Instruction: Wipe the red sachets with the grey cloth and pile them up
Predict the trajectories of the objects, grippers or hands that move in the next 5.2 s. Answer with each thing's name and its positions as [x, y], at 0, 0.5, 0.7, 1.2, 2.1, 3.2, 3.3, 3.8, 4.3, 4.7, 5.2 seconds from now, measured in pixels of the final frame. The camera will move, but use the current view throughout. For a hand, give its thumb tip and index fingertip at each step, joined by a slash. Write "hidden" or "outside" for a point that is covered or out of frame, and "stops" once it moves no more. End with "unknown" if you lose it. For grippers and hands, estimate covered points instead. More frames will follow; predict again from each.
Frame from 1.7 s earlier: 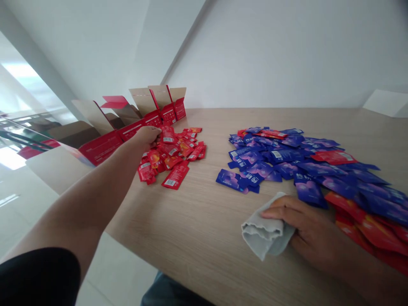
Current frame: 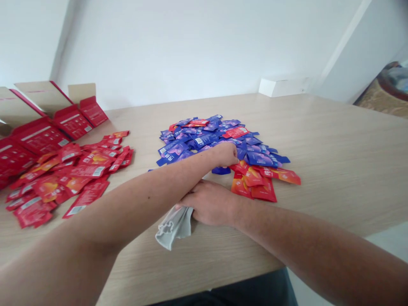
grey cloth: [175, 224] [175, 225] [176, 223] [184, 228] [176, 208] [169, 217] [171, 212] [163, 237] [171, 212] [170, 214] [164, 238]
red sachet: [241, 168] [240, 166] [211, 158] [169, 189] [185, 203] [182, 197] [181, 206] [177, 207] [180, 206] [180, 206] [176, 208]
left hand: [236, 164]/[234, 165] [235, 158]/[237, 155] [208, 153]/[208, 146] [163, 188]/[164, 180] [175, 196]/[173, 201] stops
right hand: [190, 210]/[178, 209] [190, 210]/[177, 209] [189, 211]/[177, 210] [193, 211]/[181, 219] [185, 200]/[173, 200] [179, 210]/[169, 211] [180, 207]/[170, 208] [178, 220]/[164, 223] [182, 207]/[170, 208] [180, 210]/[170, 210] [176, 222]/[165, 224]

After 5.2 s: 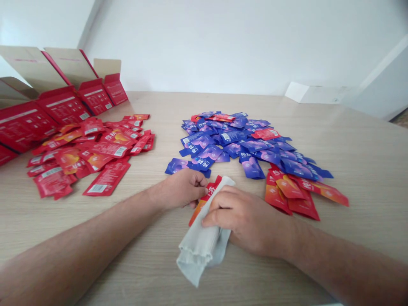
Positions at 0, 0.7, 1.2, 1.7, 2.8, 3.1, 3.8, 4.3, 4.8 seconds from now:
grey cloth: [204, 239] [204, 236] [207, 217] [207, 223] [208, 221] [210, 211] [212, 208] [208, 222] [210, 213]
red sachet: [203, 204] [203, 204] [209, 195] [207, 195] [208, 195] [208, 204] [206, 213] [198, 209] [207, 206]
right hand: [217, 224]/[205, 223] [218, 222]/[205, 221] [222, 211]/[208, 210] [220, 215]/[208, 213] [221, 214]/[209, 212] [221, 207]/[210, 205] [225, 203]/[210, 202] [224, 210]/[208, 210] [223, 208]/[209, 208]

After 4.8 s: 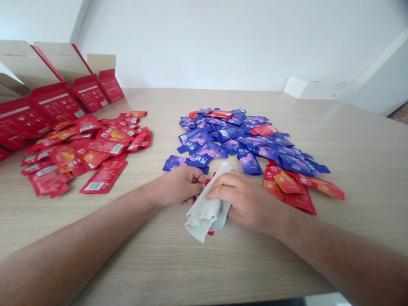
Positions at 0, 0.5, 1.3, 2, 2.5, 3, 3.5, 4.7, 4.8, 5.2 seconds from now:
grey cloth: [208, 209] [201, 232] [200, 236] [206, 223] [212, 201] [205, 219] [198, 236] [203, 218] [207, 209] [209, 214]
red sachet: [205, 202] [196, 205] [195, 205] [195, 207] [202, 213] [199, 199] [200, 196] [204, 190] [205, 202] [199, 200]
right hand: [220, 204]/[207, 204] [213, 221]/[201, 220] [210, 224]/[199, 225] [217, 211]/[204, 211] [225, 197]/[209, 196] [218, 210]/[204, 209] [208, 226]/[196, 225] [213, 212]/[200, 211] [218, 204]/[204, 203] [222, 209]/[208, 207]

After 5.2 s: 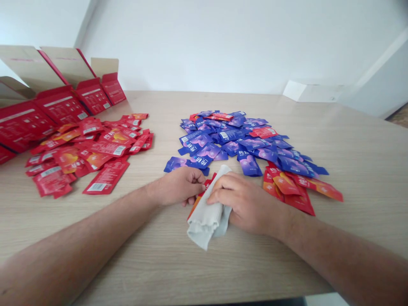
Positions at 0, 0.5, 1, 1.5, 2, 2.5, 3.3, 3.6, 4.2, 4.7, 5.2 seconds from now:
grey cloth: [209, 214] [205, 237] [213, 198] [206, 215] [207, 205] [230, 170] [239, 160] [237, 162] [232, 169] [229, 172] [221, 182]
red sachet: [199, 201] [198, 204] [201, 215] [202, 193] [205, 200] [190, 177] [207, 183] [196, 203] [193, 205] [195, 205] [199, 209]
left hand: [207, 190]/[205, 192] [208, 189]/[205, 192] [207, 194]/[207, 197] [207, 193]/[206, 194] [208, 188]/[204, 191] [186, 171]/[186, 171] [200, 188]/[195, 192] [200, 187]/[195, 189] [198, 197]/[191, 189] [199, 208]/[192, 190] [201, 191]/[197, 195]
right hand: [222, 209]/[208, 207] [218, 223]/[205, 223] [227, 196]/[210, 194] [222, 203]/[206, 203] [221, 200]/[206, 198] [241, 170]/[232, 168] [245, 162]/[243, 162] [241, 164]/[241, 164] [241, 170]/[238, 169] [240, 172]/[233, 169] [232, 178]/[221, 170]

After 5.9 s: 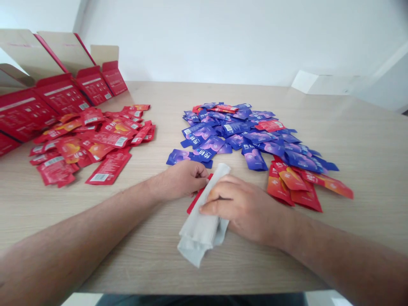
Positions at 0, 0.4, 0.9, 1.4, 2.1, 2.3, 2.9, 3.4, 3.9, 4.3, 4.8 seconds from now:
grey cloth: [203, 223] [205, 222] [207, 213] [208, 205] [210, 201] [203, 224] [210, 201] [204, 219] [208, 204] [210, 201] [206, 211]
red sachet: [198, 198] [198, 197] [199, 195] [205, 192] [207, 196] [198, 197] [206, 197] [198, 196] [206, 196] [206, 197] [201, 192]
right hand: [216, 209]/[205, 208] [218, 207]/[206, 205] [217, 207]/[204, 205] [217, 204]/[206, 201] [219, 201]/[207, 198] [216, 210]/[204, 208] [221, 199]/[208, 196] [218, 206]/[206, 204] [221, 200]/[208, 197] [221, 200]/[209, 196] [220, 203]/[208, 200]

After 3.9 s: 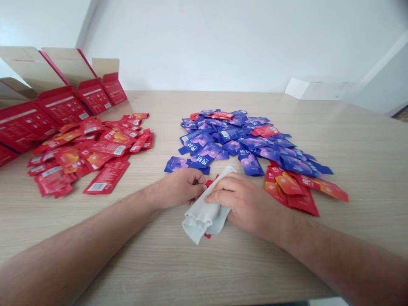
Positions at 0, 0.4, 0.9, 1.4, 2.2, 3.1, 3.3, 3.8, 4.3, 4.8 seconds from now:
grey cloth: [206, 212] [208, 209] [204, 219] [204, 218] [208, 208] [203, 221] [209, 206] [204, 222] [206, 213] [206, 212]

